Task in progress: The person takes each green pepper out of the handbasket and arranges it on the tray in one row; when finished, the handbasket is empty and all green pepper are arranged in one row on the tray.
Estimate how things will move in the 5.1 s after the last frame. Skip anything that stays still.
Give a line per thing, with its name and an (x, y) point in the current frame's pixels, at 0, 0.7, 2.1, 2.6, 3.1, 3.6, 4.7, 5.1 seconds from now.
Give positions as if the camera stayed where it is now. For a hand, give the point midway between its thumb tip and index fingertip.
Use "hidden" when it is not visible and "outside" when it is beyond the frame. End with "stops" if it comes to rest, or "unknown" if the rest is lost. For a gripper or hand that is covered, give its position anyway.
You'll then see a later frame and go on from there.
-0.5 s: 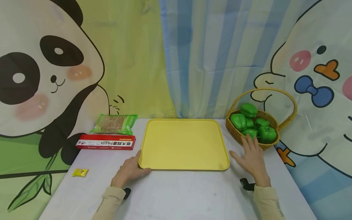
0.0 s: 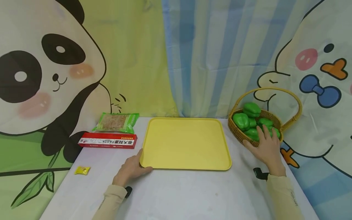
green bell pepper: (241, 121) (241, 121) (239, 120) (242, 118) (242, 117) (234, 118) (195, 129) (184, 133)
right hand: (251, 134) (246, 121) (239, 117) (242, 115) (242, 114) (234, 118) (196, 130) (184, 134)

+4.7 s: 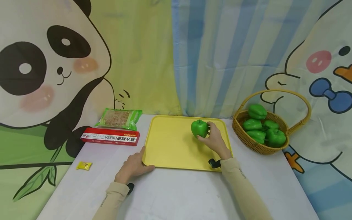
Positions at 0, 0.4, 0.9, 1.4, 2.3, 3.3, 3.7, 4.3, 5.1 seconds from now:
green bell pepper: (200, 129) (188, 133) (175, 134) (165, 133) (151, 133) stops
right hand: (200, 130) (188, 133) (175, 136) (166, 134) (151, 133) (160, 132) (178, 128) (209, 127) (245, 116)

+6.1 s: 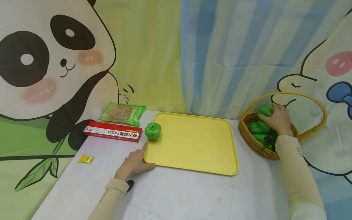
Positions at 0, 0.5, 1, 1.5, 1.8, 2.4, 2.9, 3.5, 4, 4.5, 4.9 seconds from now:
green bell pepper: (266, 112) (266, 113) (266, 113) (268, 113) (268, 115) (251, 123) (231, 126) (217, 128) (206, 126) (194, 131) (187, 133)
right hand: (265, 108) (266, 108) (265, 111) (266, 109) (267, 111) (251, 121) (232, 126) (218, 125) (208, 124) (195, 132) (188, 133)

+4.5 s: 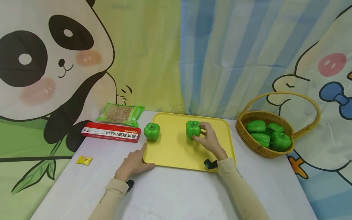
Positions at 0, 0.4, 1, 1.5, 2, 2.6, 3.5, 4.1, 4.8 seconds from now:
green bell pepper: (194, 130) (186, 133) (177, 133) (173, 133) (168, 132) stops
right hand: (194, 131) (187, 133) (177, 134) (172, 133) (168, 133) (166, 132) (171, 132) (186, 133) (212, 137)

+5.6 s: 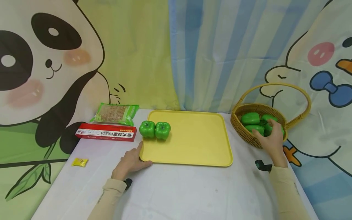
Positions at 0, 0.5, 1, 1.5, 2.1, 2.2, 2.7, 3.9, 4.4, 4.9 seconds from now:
green bell pepper: (274, 130) (273, 130) (273, 130) (273, 130) (273, 130) (273, 129) (272, 130) (272, 130) (274, 124) (268, 120)
right hand: (261, 124) (270, 124) (273, 123) (274, 124) (274, 124) (273, 124) (272, 126) (273, 127) (275, 123) (268, 118)

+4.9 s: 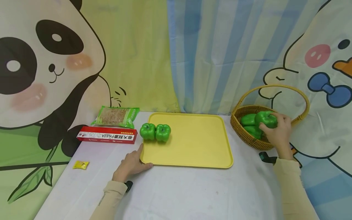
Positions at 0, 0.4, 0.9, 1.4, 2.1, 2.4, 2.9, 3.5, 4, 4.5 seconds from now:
green bell pepper: (266, 120) (255, 123) (233, 126) (213, 132) (200, 132) (194, 132) (188, 132) (180, 131) stops
right hand: (267, 119) (254, 121) (232, 125) (209, 131) (196, 131) (189, 131) (183, 132) (176, 131) (174, 131) (173, 131)

